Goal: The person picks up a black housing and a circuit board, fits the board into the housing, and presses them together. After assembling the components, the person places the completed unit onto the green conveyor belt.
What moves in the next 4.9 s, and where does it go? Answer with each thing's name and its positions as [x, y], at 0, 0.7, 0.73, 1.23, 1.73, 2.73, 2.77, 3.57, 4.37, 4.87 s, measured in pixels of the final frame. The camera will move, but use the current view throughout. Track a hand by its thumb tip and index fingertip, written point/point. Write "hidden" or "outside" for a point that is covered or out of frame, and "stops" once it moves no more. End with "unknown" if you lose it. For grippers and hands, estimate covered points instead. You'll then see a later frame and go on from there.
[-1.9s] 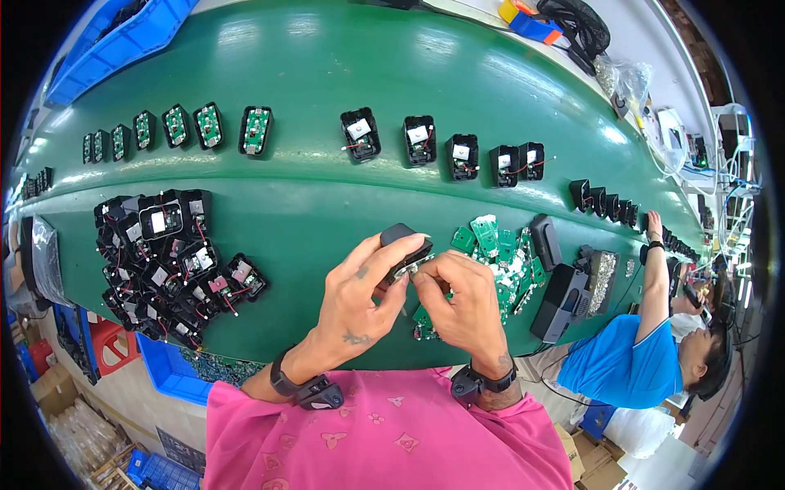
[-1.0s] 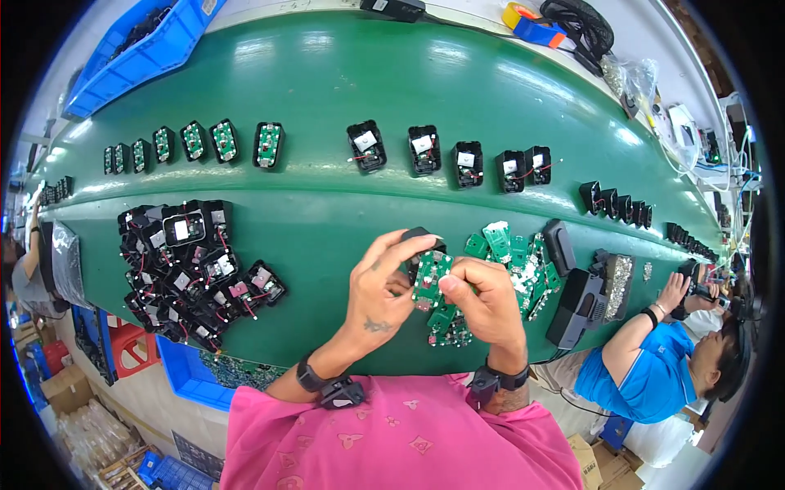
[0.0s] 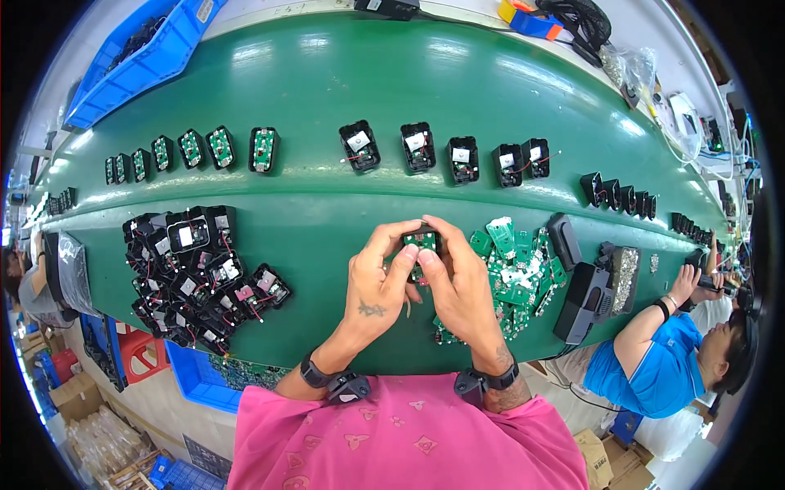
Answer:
black plastic housing: [420, 251] [362, 247] [359, 245] [363, 255] [304, 145] [288, 143] stops
green circuit board: [420, 255] [363, 250] [359, 249] [325, 185] [304, 144] [288, 141] stops
black plastic housing: [359, 146] [359, 146] [359, 146] [359, 146] [359, 146] [398, 251] [397, 252] [416, 235] [434, 232] [454, 247]
green circuit board: hidden hidden hidden hidden hidden [446, 300] [452, 300] [411, 273] [424, 258] [416, 267]
left hand: [413, 248]/[416, 226] [356, 247]/[352, 224] [351, 248]/[347, 224] [354, 269]/[349, 246] [296, 142]/[289, 123] [375, 242]/[393, 217] [375, 236]/[396, 221] [407, 275]/[430, 236] [431, 275]/[413, 200] [438, 271]/[433, 222]
right hand: [431, 251]/[431, 220] [370, 243]/[361, 212] [366, 244]/[356, 212] [364, 274]/[359, 235] [461, 248]/[458, 233] [449, 305]/[451, 296] [454, 298]/[456, 294] [437, 264]/[431, 236] [446, 260]/[444, 241] [431, 270]/[429, 255]

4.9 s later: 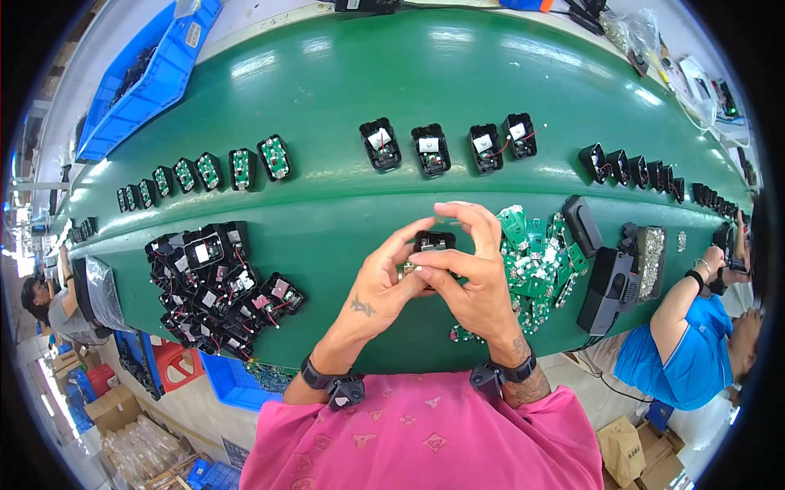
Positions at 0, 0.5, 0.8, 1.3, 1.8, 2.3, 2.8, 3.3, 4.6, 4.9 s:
black plastic housing: [432, 249] [421, 234] [421, 236] [431, 242] [432, 244] [427, 245] [409, 248] [387, 254] [343, 226] [347, 268]
green circuit board: [411, 267] [426, 251] [426, 256] [432, 263] [435, 266] [431, 267] [415, 266] [391, 293] hidden hidden
left hand: [433, 270]/[427, 219] [422, 260]/[411, 212] [417, 264]/[408, 216] [417, 272]/[427, 228] [416, 273]/[429, 235] [417, 275]/[422, 235] [418, 282]/[404, 230] [397, 277]/[391, 234] [357, 239]/[346, 214] [367, 262]/[348, 254]
right hand: [427, 269]/[421, 254] [445, 267]/[444, 261] [439, 278]/[443, 276] [444, 285]/[451, 284] [444, 283]/[449, 283] [441, 277]/[447, 281] [433, 256]/[437, 257] [409, 283]/[432, 295] [370, 240]/[364, 202] [375, 263]/[361, 230]

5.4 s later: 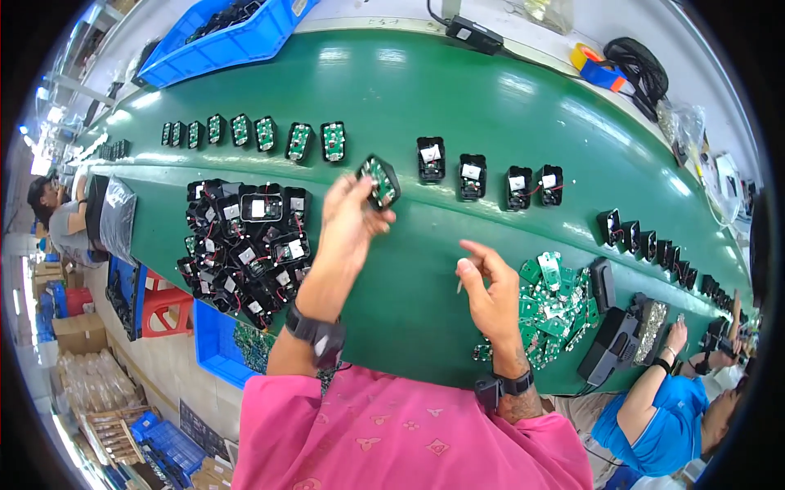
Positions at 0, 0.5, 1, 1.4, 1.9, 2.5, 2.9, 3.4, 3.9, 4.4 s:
black plastic housing: [379, 181] [369, 140] stops
green circuit board: [379, 181] [373, 160] [368, 139] stops
black plastic housing: [430, 159] [430, 159] [431, 204] [452, 262] [470, 261] [484, 262] [485, 261] [494, 266] [497, 273] [501, 266]
green circuit board: hidden hidden [549, 269] [514, 289] [513, 272] [498, 277] [504, 290] [494, 278] [492, 278] [497, 284]
left hand: [363, 178]/[373, 176] [386, 152]/[380, 106] [435, 215]/[428, 177] [438, 252]/[460, 250] [459, 253]/[474, 252] [486, 284]/[504, 271] [485, 282]/[506, 268] [495, 291]/[496, 242] [497, 292]/[502, 256] [486, 291]/[509, 265]
right hand: [467, 261]/[464, 244] [548, 281]/[560, 263] [537, 287]/[552, 262] [513, 297]/[504, 285] [519, 277]/[505, 269] [513, 278]/[513, 268] [522, 279]/[524, 272] [507, 283]/[514, 274] [505, 287]/[509, 279] [500, 300]/[504, 298]

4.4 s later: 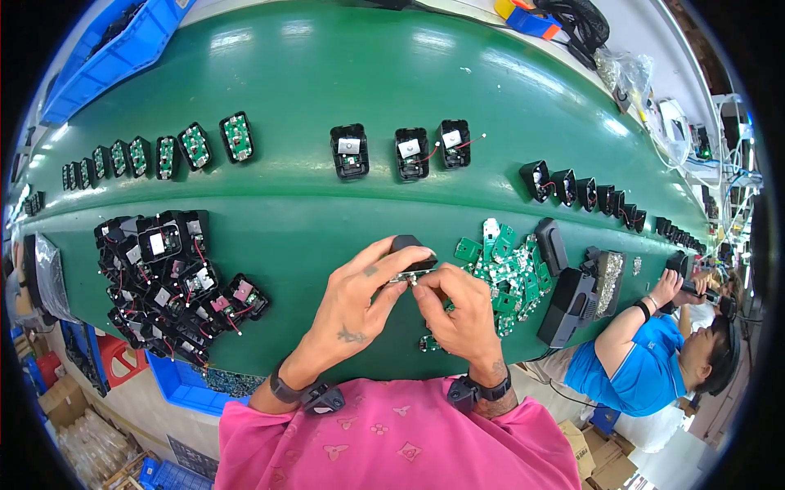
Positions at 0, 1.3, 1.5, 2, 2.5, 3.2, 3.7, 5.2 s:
black plastic housing: [412, 255] [418, 265] [428, 262] [426, 269] [428, 270] [293, 155] [294, 126] [294, 126]
green circuit board: [412, 274] [426, 297] [423, 290] [426, 273] [429, 273] [293, 153] [294, 125] [294, 125]
black plastic housing: [350, 151] [350, 151] [350, 151] [350, 151] [350, 151] [350, 151] [348, 147] [456, 280]
left hand: [400, 283]/[422, 251] [409, 289]/[426, 248] [405, 277]/[427, 246] [420, 274]/[425, 241] [422, 265]/[423, 241] [287, 149]/[289, 132] [347, 170]/[337, 109] [460, 289]/[458, 264]
right hand: [420, 289]/[424, 287] [436, 290]/[445, 297] [426, 290]/[435, 297] [431, 271]/[441, 272] [434, 268]/[433, 234] [410, 230]/[411, 200] [491, 257]/[496, 234] [476, 284]/[473, 268]

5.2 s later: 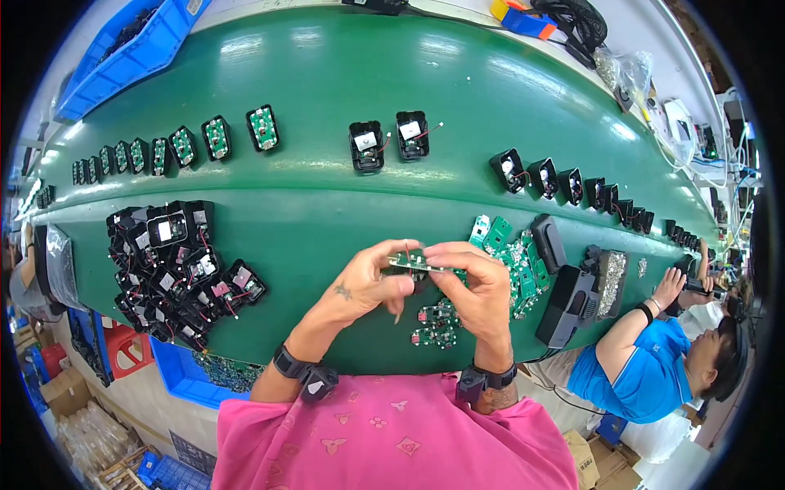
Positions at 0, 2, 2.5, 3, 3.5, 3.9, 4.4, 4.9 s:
black plastic housing: [410, 268] [425, 255] [421, 264] [422, 265] [427, 267] [423, 269] [433, 253] [438, 249]
green circuit board: [420, 262] [424, 274] [419, 283] [423, 280] [429, 279] [426, 282] [434, 267] [452, 263]
left hand: [413, 277]/[421, 254] [412, 287]/[427, 225] [405, 292]/[435, 244] [407, 293]/[433, 250] [420, 291]/[429, 238] [410, 293]/[431, 248] [428, 283]/[428, 231] [436, 282]/[434, 228]
right hand: [435, 274]/[430, 257] [433, 289]/[442, 289] [433, 294]/[434, 290] [433, 289]/[432, 287] [440, 290]/[443, 292] [441, 292]/[443, 293] [451, 267]/[452, 269] [447, 279]/[451, 270]

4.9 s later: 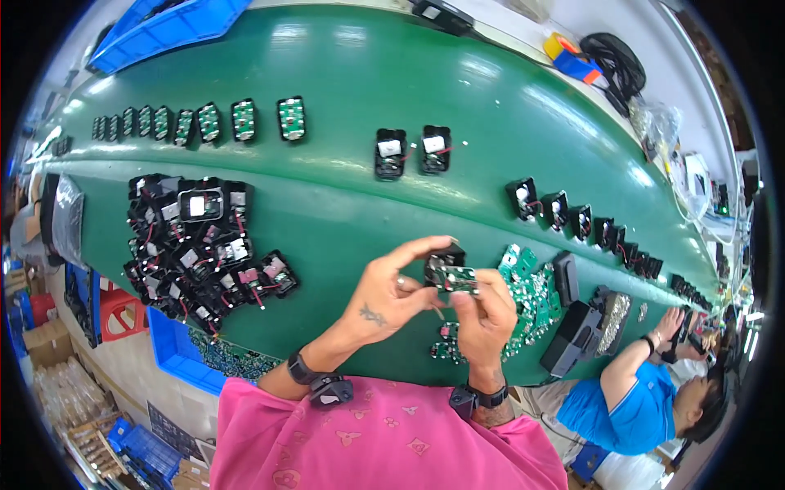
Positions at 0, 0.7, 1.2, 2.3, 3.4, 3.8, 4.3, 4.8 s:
black plastic housing: [444, 262] [433, 257] [417, 260] [400, 198] [327, 115] stops
green circuit board: [455, 278] [433, 280] [416, 263] [400, 199] [327, 114] stops
black plastic housing: [390, 153] [390, 153] [390, 153] [390, 153] [372, 217] [372, 216] [371, 224] [371, 227]
green circuit board: hidden hidden hidden hidden hidden [459, 366] [446, 301] [400, 253]
left hand: [437, 294]/[443, 241] [406, 278]/[423, 234] [411, 260]/[414, 235] [366, 204]/[368, 182] [377, 227]/[371, 169] [382, 233]/[386, 184] [393, 254]/[393, 242] [392, 261]/[395, 244]
right hand: [447, 293]/[453, 285] [439, 275]/[444, 296] [423, 265]/[427, 233] [409, 197]/[412, 169] [434, 262]/[444, 201] [458, 375]/[481, 362] [447, 308]/[447, 308] [420, 249]/[422, 237]

